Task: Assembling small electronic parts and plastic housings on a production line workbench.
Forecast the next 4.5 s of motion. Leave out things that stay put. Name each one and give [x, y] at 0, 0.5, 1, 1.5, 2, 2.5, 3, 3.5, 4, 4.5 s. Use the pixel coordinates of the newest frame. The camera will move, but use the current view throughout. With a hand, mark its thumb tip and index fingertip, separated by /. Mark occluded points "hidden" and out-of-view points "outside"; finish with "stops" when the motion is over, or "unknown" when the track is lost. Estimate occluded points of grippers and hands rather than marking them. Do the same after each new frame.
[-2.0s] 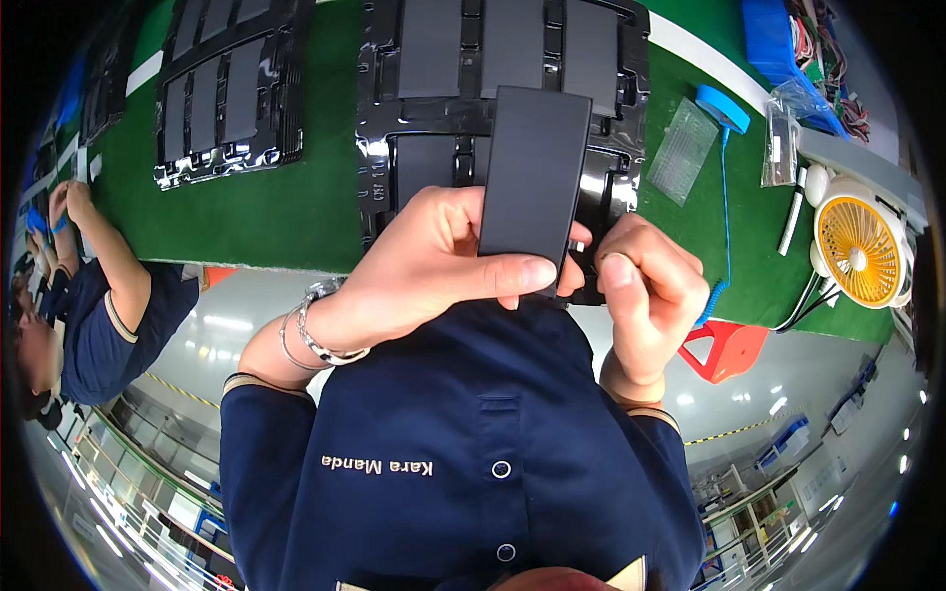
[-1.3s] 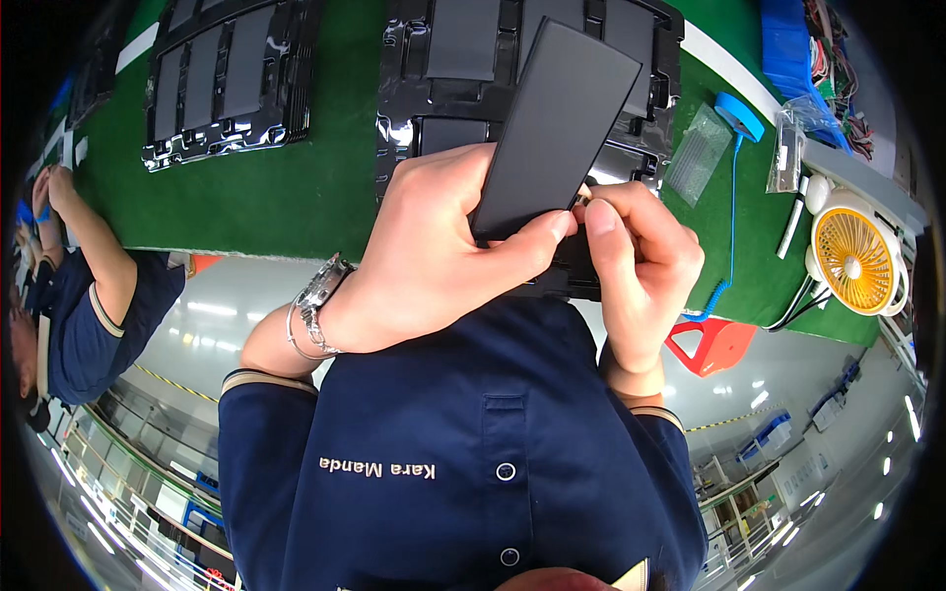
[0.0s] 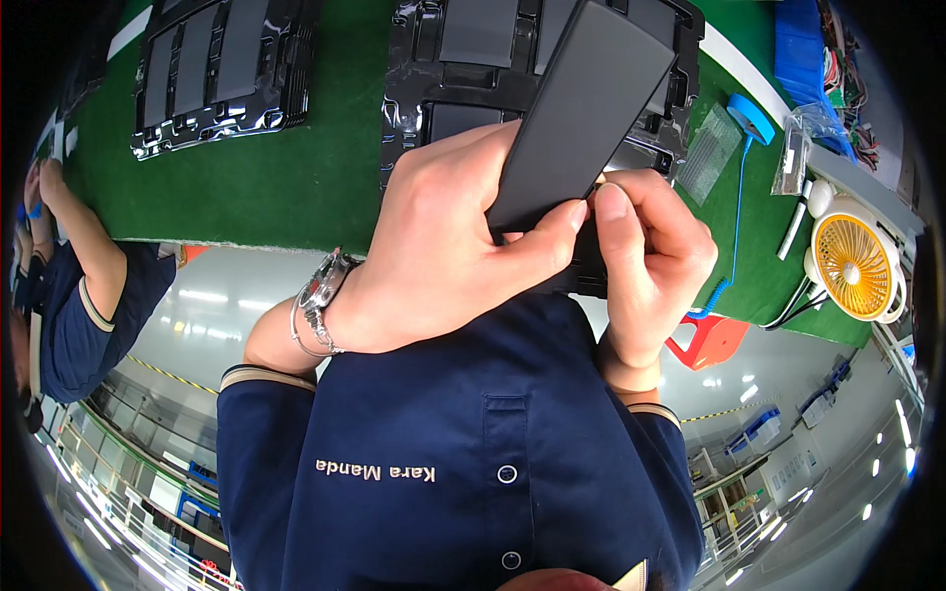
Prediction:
dark gray rectangular plastic housing: [579, 121] [583, 182] [613, 204] [598, 196] [598, 197] [601, 201] [476, 120] [276, 52] [281, 48] [239, 40]
black six-slot plastic tray: [532, 98] [532, 98] [532, 98] [532, 94] [530, 97] [535, 95] [382, 4] [237, 4] outside outside
clear sheet of small black stickers: [708, 155] [708, 155] [708, 155] [708, 155] [708, 155] [708, 155] [706, 147] [720, 168] [721, 132] outside
left hand: [560, 203]/[563, 173] [561, 250]/[574, 216] [400, 148]/[374, 86] [387, 169]/[365, 86] [396, 129]/[383, 100] [407, 137]/[387, 81] [177, 82]/[189, 37] [139, 63]/[146, 44] [154, 55]/[148, 49] outside
right hand: [594, 186]/[588, 186] [627, 167]/[657, 111] [631, 182]/[637, 143] [601, 168]/[640, 145] [657, 195]/[679, 175] [662, 188]/[686, 167] [694, 169]/[718, 142] [724, 187]/[743, 164] [703, 148]/[740, 119] [536, 72]/outside

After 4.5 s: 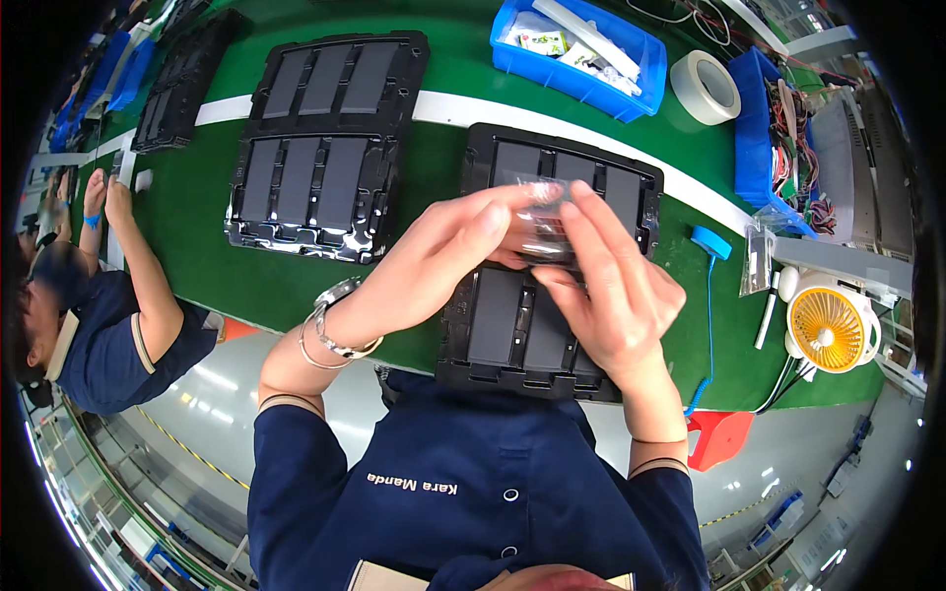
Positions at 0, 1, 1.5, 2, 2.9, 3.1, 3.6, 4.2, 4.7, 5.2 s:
clear sheet of small black stickers: [535, 219] [522, 223] [520, 227] [521, 225] [527, 243] [527, 245] [523, 234] [529, 233] stops
left hand: [498, 197]/[553, 196] [531, 256]/[537, 247] unknown
right hand: [545, 254]/[577, 207] [556, 252]/[569, 249] [547, 255]/[558, 253] [549, 253]/[560, 251] [537, 277]/[549, 276] [535, 277]/[547, 276] [549, 257]/[557, 258] [551, 262]/[568, 266] [536, 278]/[549, 277] [540, 270]/[548, 266]

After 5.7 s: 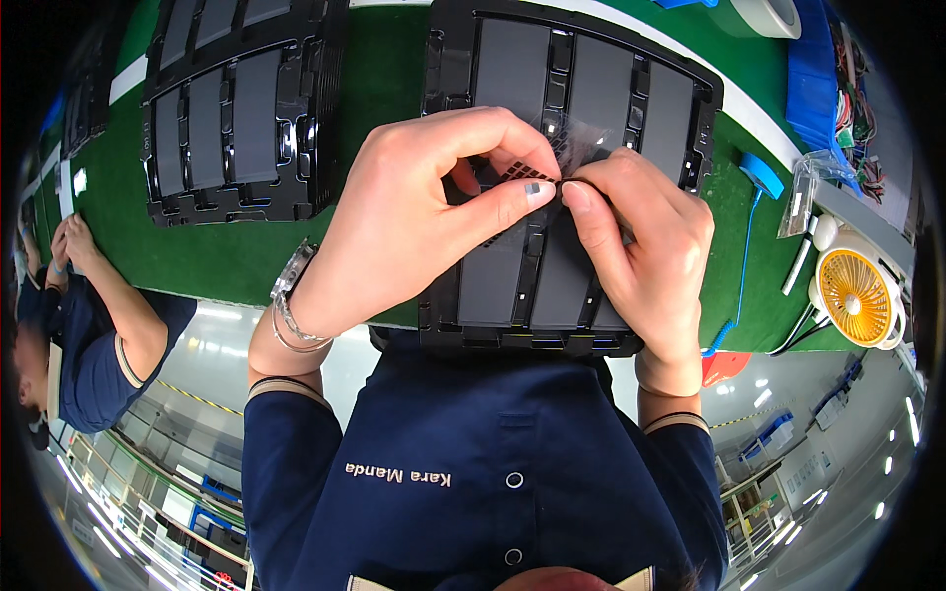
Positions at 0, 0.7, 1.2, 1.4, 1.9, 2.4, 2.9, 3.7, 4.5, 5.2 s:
clear sheet of small black stickers: [557, 164] [562, 174] [561, 185] [565, 175] [563, 178] [559, 176] [560, 189] [557, 189] [550, 213] [551, 200]
left hand: [537, 191]/[536, 174] [533, 201]/[535, 183] [530, 211]/[533, 191] [534, 197]/[536, 180] [537, 195]/[541, 179] [542, 192]/[546, 175] [541, 201]/[543, 183] [543, 193]/[546, 176] [517, 213]/[535, 192] [535, 193]/[543, 176]
right hand: [566, 186]/[584, 188] [561, 209]/[582, 214] [554, 219]/[574, 219] [570, 202]/[588, 200] [571, 198]/[582, 199] [571, 190]/[587, 196] [566, 209]/[583, 215] [571, 192]/[590, 199] [557, 230]/[576, 230] [574, 191]/[589, 197]

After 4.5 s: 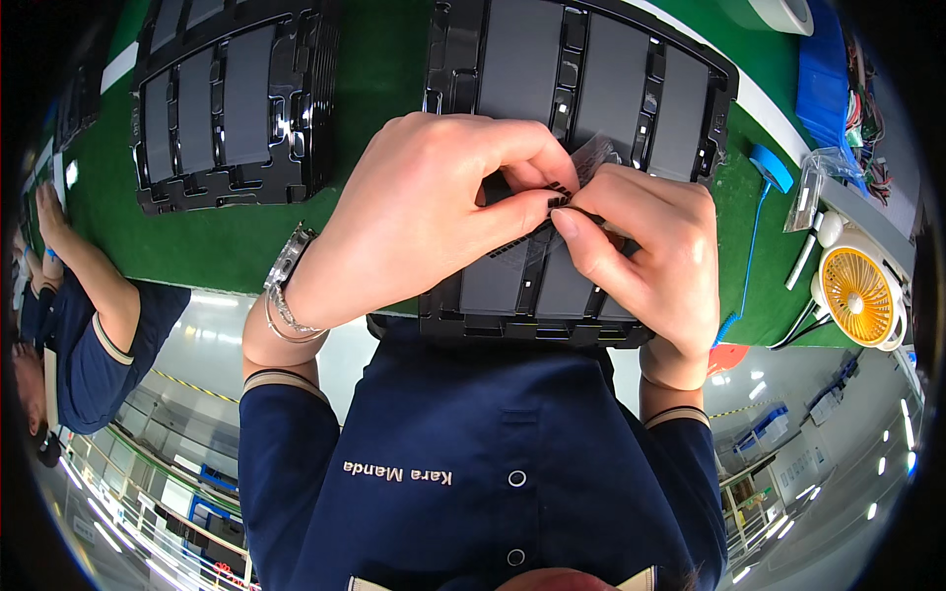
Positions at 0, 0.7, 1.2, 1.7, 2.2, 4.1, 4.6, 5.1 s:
clear sheet of small black stickers: [560, 197] [562, 183] [567, 188] [566, 188] [571, 175] [564, 184] [563, 187] [563, 192]
left hand: [525, 196]/[544, 174] [545, 175]/[553, 158] [540, 186]/[555, 169] [532, 192]/[548, 174] [542, 172]/[545, 156] stops
right hand: [567, 215]/[587, 216] [586, 174]/[602, 181] [577, 203]/[598, 208] [565, 209]/[587, 210] [588, 177]/[601, 180] [581, 177]/[599, 181] [579, 182]/[596, 184] [578, 196]/[592, 195]

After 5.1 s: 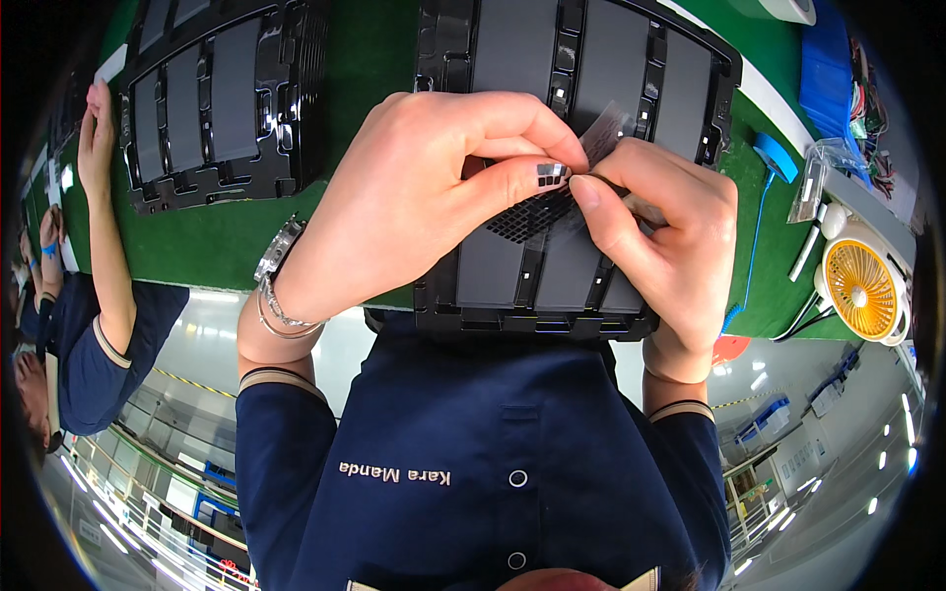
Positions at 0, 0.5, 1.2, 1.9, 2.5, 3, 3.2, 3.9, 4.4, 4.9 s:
clear sheet of small black stickers: [562, 180] [573, 172] [571, 176] [550, 139] [547, 117] [549, 122] [551, 127] [546, 119] [548, 124] [552, 125]
right hand: [578, 184]/[592, 183] [592, 165]/[616, 169] [650, 140]/[659, 138] [610, 162]/[621, 164] [582, 158]/[604, 161] [584, 159]/[609, 172] [578, 159]/[602, 165] [571, 195]/[588, 200] [561, 191]/[578, 195] [590, 169]/[604, 173]

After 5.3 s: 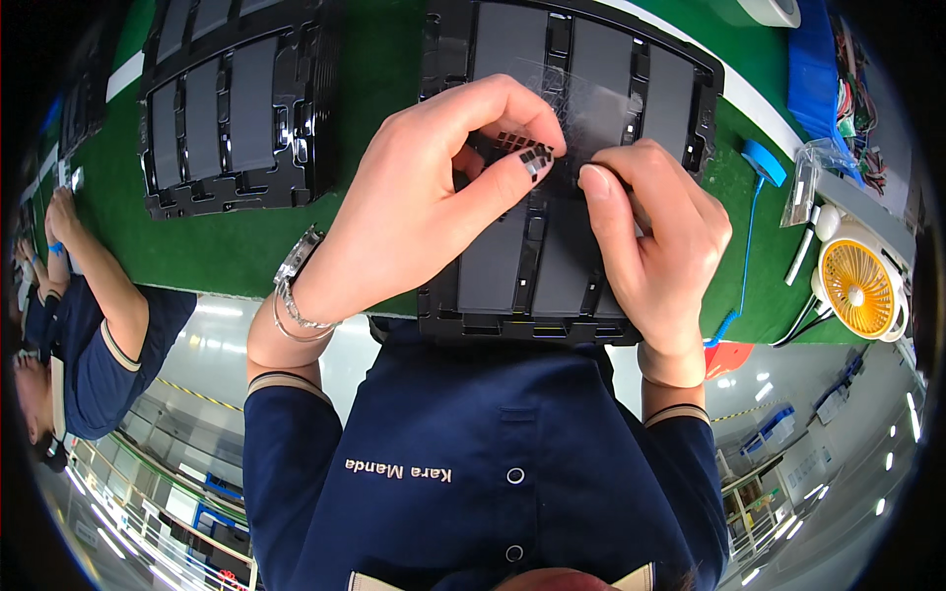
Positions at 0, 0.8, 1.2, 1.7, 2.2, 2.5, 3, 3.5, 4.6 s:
clear sheet of small black stickers: [559, 130] [560, 160] [560, 165] stops
right hand: [581, 171]/[596, 174] [571, 175]/[593, 184] [558, 197]/[575, 202] [559, 185]/[579, 188] [574, 171]/[590, 177] [569, 180]/[590, 189] [558, 187]/[581, 193] [573, 170]/[591, 177] [571, 171]/[589, 179]

